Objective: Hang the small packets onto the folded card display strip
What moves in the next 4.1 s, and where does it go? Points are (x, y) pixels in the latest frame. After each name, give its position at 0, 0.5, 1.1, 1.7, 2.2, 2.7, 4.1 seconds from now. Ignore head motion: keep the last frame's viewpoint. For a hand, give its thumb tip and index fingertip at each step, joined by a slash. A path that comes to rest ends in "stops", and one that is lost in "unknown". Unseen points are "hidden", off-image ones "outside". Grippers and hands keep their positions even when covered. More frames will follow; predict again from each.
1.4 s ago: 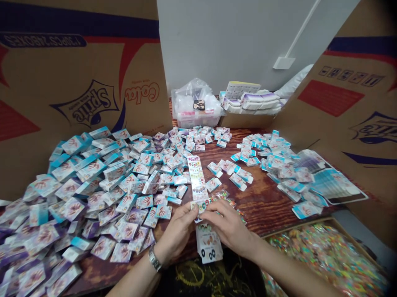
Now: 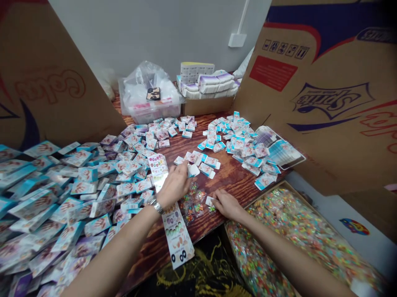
small blue and white packet: (193, 171) (174, 202) (157, 214) (156, 211) (160, 214) (156, 217) (141, 207)
left hand: (190, 178)/(189, 162) (172, 213)/(169, 190) (160, 222)/(162, 198) (159, 222)/(159, 202) (161, 225)/(164, 209) (161, 223)/(156, 204) (137, 208)/(128, 186)
right hand: (214, 199)/(214, 201) (195, 194)/(185, 189) (172, 210)/(163, 209) (169, 217)/(162, 215) (166, 213)/(165, 203) (166, 210)/(162, 208) (161, 210)/(151, 190)

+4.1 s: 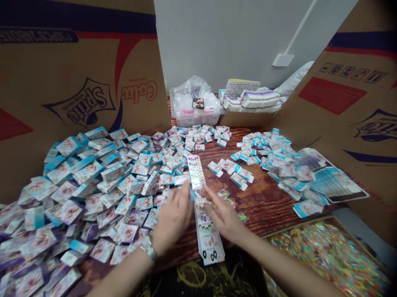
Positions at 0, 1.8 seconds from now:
left hand: (186, 197)/(185, 176) (176, 200)/(178, 189)
right hand: (206, 204)/(202, 183) (230, 192)/(220, 183)

